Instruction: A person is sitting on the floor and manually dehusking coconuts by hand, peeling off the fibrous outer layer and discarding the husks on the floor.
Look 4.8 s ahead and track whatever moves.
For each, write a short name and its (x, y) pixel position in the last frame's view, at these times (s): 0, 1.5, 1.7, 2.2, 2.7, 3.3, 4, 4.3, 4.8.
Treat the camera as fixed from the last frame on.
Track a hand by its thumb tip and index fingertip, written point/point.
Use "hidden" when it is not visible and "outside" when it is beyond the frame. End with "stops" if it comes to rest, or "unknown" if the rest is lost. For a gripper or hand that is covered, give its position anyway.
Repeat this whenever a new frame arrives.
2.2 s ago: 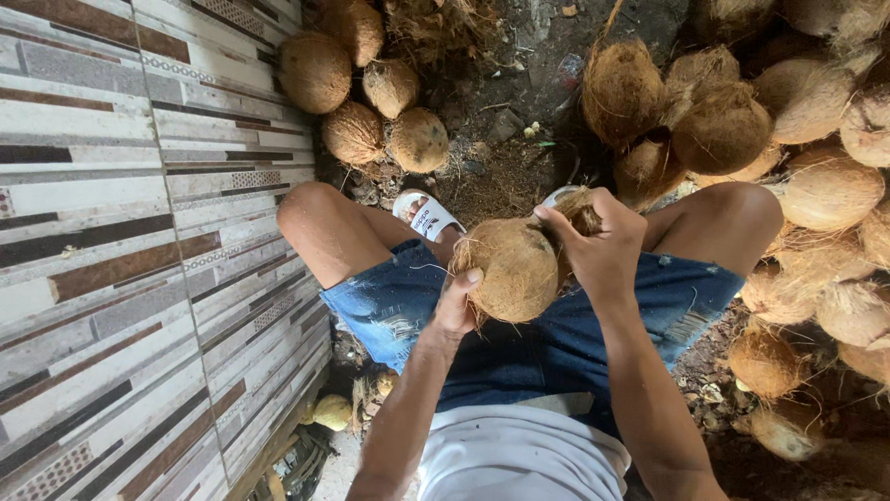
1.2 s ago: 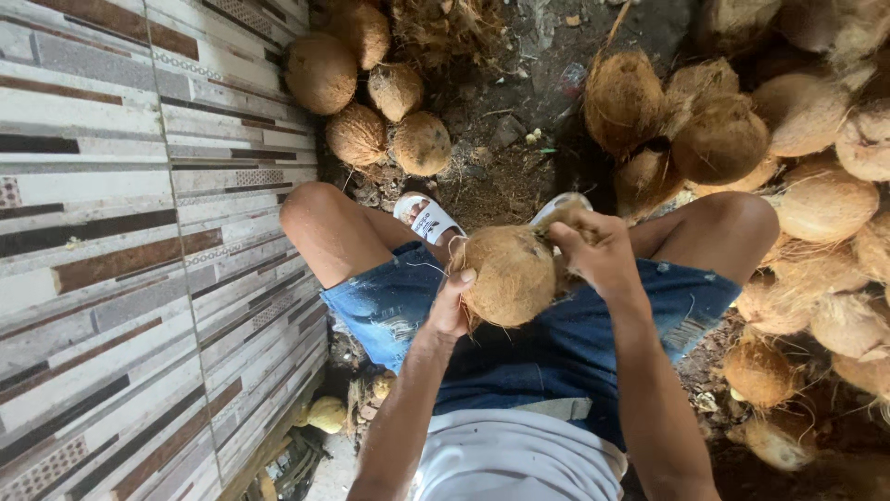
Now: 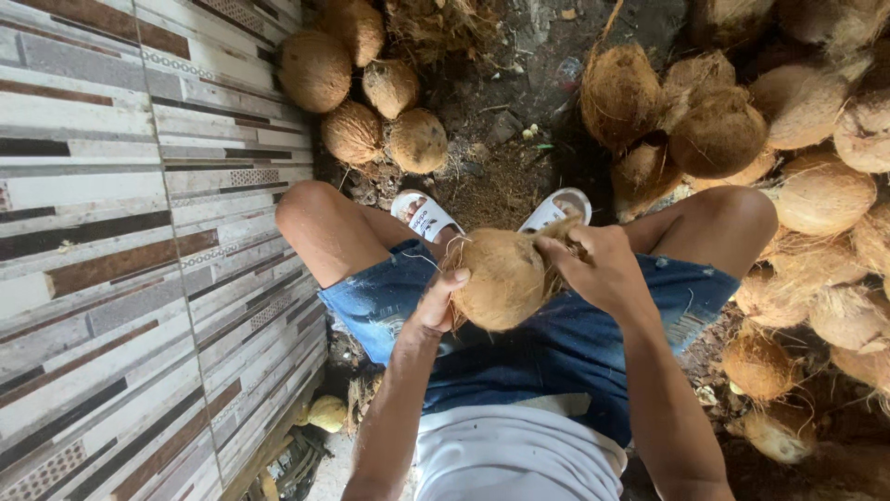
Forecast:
brown hairy coconut: (498, 278) (490, 292) (489, 287) (481, 279) (497, 274) (507, 259) (484, 224) (483, 233) (475, 234)
large clump of husk fibre: (562, 248) (571, 276) (569, 270) (553, 241) (566, 247) (588, 218) (594, 223) (567, 232) (554, 240)
left hand: (470, 278)/(477, 248) (431, 265)/(474, 245) (423, 263)/(471, 244) (430, 268)/(474, 239) (444, 266)/(483, 247) (447, 253)/(490, 233) (421, 220)/(467, 199) (421, 231)/(461, 211) (413, 237)/(460, 212)
right hand: (543, 239)/(571, 273) (582, 276)/(583, 255) (589, 268)/(579, 278) (545, 234)/(546, 216) (571, 210)/(574, 230) (635, 170)/(611, 202) (614, 191)/(603, 174) (536, 238)/(546, 209) (529, 233)/(567, 257)

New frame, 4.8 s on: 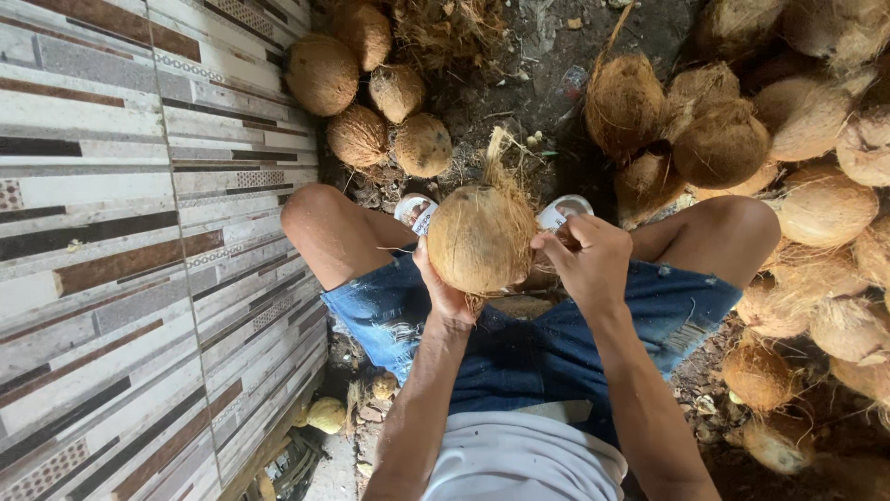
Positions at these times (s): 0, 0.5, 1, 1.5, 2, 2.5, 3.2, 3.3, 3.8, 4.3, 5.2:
brown hairy coconut: (481, 239) (488, 238) (478, 227) (481, 236) (487, 236) (481, 220) (510, 215) (514, 220) (494, 242) (510, 251) (495, 213)
large clump of husk fibre: (560, 248) (569, 261) (559, 261) (571, 264) (555, 257) hidden hidden hidden (566, 279) (577, 272) (570, 268)
left hand: (419, 241)/(467, 217) (424, 234)/(469, 215) (412, 228)/(465, 207) (420, 237)/(466, 218) (428, 230)/(464, 213) (433, 220)/(475, 201) (464, 228)/(498, 197) (470, 235)/(503, 201) (453, 245)/(485, 202) (454, 280)/(463, 221) (453, 221)/(485, 201)
right hand: (536, 241)/(573, 264) (525, 277)/(568, 278) (512, 276)/(564, 276) (573, 226)/(575, 238) (527, 288)/(553, 258) (510, 254)/(551, 270) (549, 260)/(585, 289) (552, 264)/(589, 294) (569, 249)/(583, 266) (579, 222)/(568, 243) (585, 231)/(590, 258)

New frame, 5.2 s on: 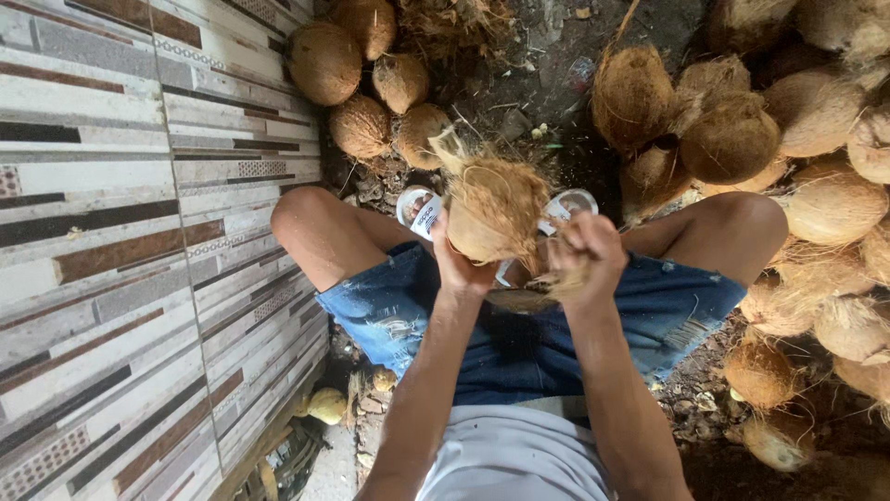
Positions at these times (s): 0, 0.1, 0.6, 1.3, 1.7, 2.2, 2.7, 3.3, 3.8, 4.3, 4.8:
brown hairy coconut: (495, 209) (494, 205) (488, 206) (494, 208) (490, 197) (488, 201) (476, 190) (503, 203) (495, 201) (468, 194) (471, 201)
large clump of husk fibre: (570, 264) (561, 276) (577, 240) (544, 257) (543, 247) (551, 252) (566, 262) (608, 253) (550, 235) (594, 225) (535, 136)
left hand: (452, 217)/(485, 196) (448, 208)/(481, 190) (435, 204)/(462, 188) (441, 203)/(470, 192) (438, 209)/(475, 191) (430, 202)/(460, 184) (420, 197)/(457, 178) (451, 195)/(478, 186) (447, 199)/(467, 187) (427, 195)/(442, 185) (439, 204)/(433, 193)
right hand: (586, 227)/(590, 255) (561, 237)/(560, 259) (583, 215)/(573, 199) (547, 211)/(549, 239) (562, 203)/(566, 224) (531, 207)/(546, 244) (543, 239)/(553, 262) (642, 201)/(598, 195) (514, 257)/(566, 263) (572, 180)/(628, 179) (532, 145)/(543, 130)

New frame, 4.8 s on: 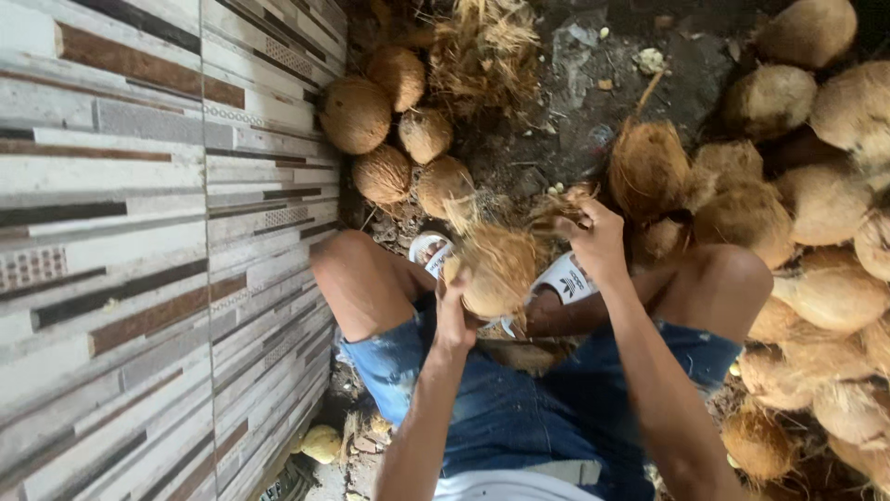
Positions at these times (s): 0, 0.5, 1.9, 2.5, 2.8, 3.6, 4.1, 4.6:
brown hairy coconut: (495, 270) (501, 282) (517, 284) (551, 312) (554, 332) (540, 334) (533, 332) (527, 332)
large clump of husk fibre: (562, 212) (549, 62) (485, 12) hidden hidden hidden hidden hidden
small tuft of husk fibre: hidden hidden hidden hidden hidden (608, 293) (594, 295) (587, 297)
left hand: (465, 273)/(457, 255) (474, 280)/(474, 275) (492, 290)/(493, 278) (510, 325)/(519, 274) (498, 328)/(536, 275) (534, 358)/(517, 282) (518, 353)/(508, 283) (518, 348)/(505, 283)
right hand: (559, 220)/(570, 205) (550, 56)/(557, 53) (520, 63)/(517, 56) (575, 293)/(573, 256) (580, 315)/(573, 276) (575, 301)/(600, 345) (589, 304)/(592, 330) (582, 317)/(560, 310)

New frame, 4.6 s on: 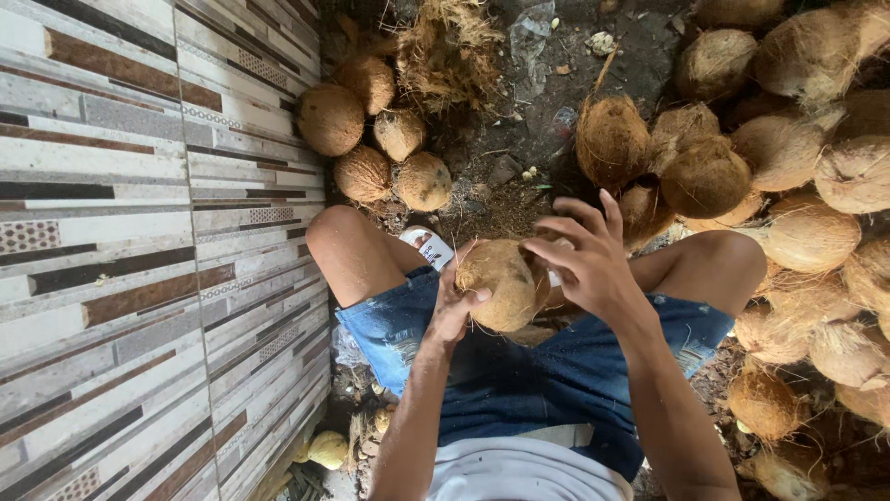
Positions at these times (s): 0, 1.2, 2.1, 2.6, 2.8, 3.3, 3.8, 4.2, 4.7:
brown hairy coconut: (502, 284) (500, 283) (497, 285) (507, 282) (521, 260) (518, 269) (521, 271) (508, 265) (505, 266)
small tuft of husk fibre: (551, 239) hidden hidden hidden hidden hidden (580, 270) (584, 244) (560, 275)
left hand: (493, 297)/(479, 243) (481, 301)/(478, 241) (497, 327)/(489, 245) (508, 331)/(493, 241) (505, 311)/(493, 227) (512, 259)/(484, 235) (511, 266)/(496, 233) (503, 269)/(486, 224) (494, 262)/(473, 230)
right hand: (550, 262)/(526, 253) (539, 240)/(551, 262) (536, 267)/(541, 282) (542, 249)/(549, 257) (570, 251)/(567, 262) (540, 269)/(556, 304) (575, 254)/(579, 274) (560, 248)/(573, 235) (537, 256)/(551, 286)

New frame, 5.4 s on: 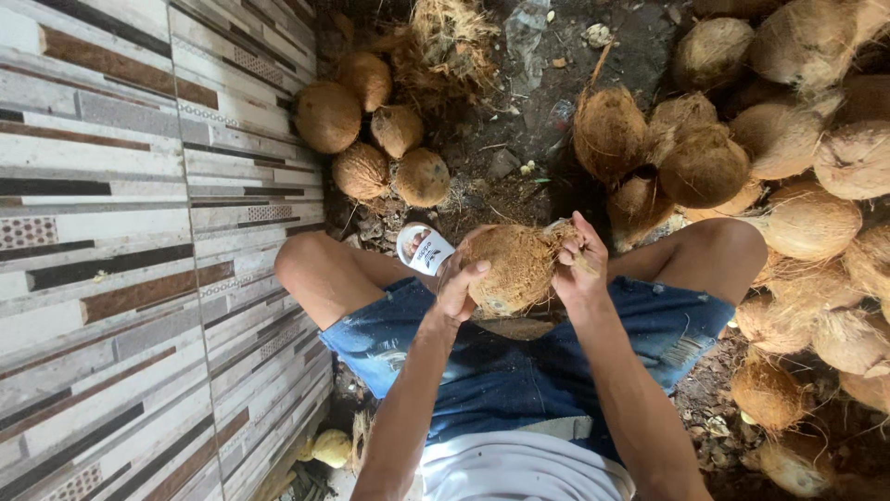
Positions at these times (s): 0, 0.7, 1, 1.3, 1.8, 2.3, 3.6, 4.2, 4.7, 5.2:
brown hairy coconut: (509, 269) (500, 264) (499, 268) (497, 267) (500, 262) (495, 270) (478, 241) (477, 234) (493, 261) (485, 248)
small tuft of husk fibre: (565, 242) (562, 238) (558, 240) (556, 268) (546, 248) (550, 219) (504, 148) outside hidden hidden
heap of loose husk fibre: (445, 49) (445, 49) (445, 49) (445, 49) (445, 49) (445, 49) (445, 49) (441, 14) (449, 25) (443, 15)
left hand: (494, 271)/(491, 231) (475, 266)/(491, 224) (476, 269)/(487, 230) (473, 263)/(485, 227) (471, 258)/(491, 223) (465, 258)/(490, 235) (437, 232)/(468, 228) (442, 234)/(467, 225) (461, 266)/(485, 260) (457, 252)/(477, 246)
right hand: (579, 229)/(572, 226) (571, 221)/(565, 229) (543, 245)/(551, 245) (526, 236)/(537, 261) (549, 207)/(558, 230) (570, 182)/(569, 204) (515, 153)/(508, 151) outside (453, 39)/(447, 22) (422, 50)/(437, 12)

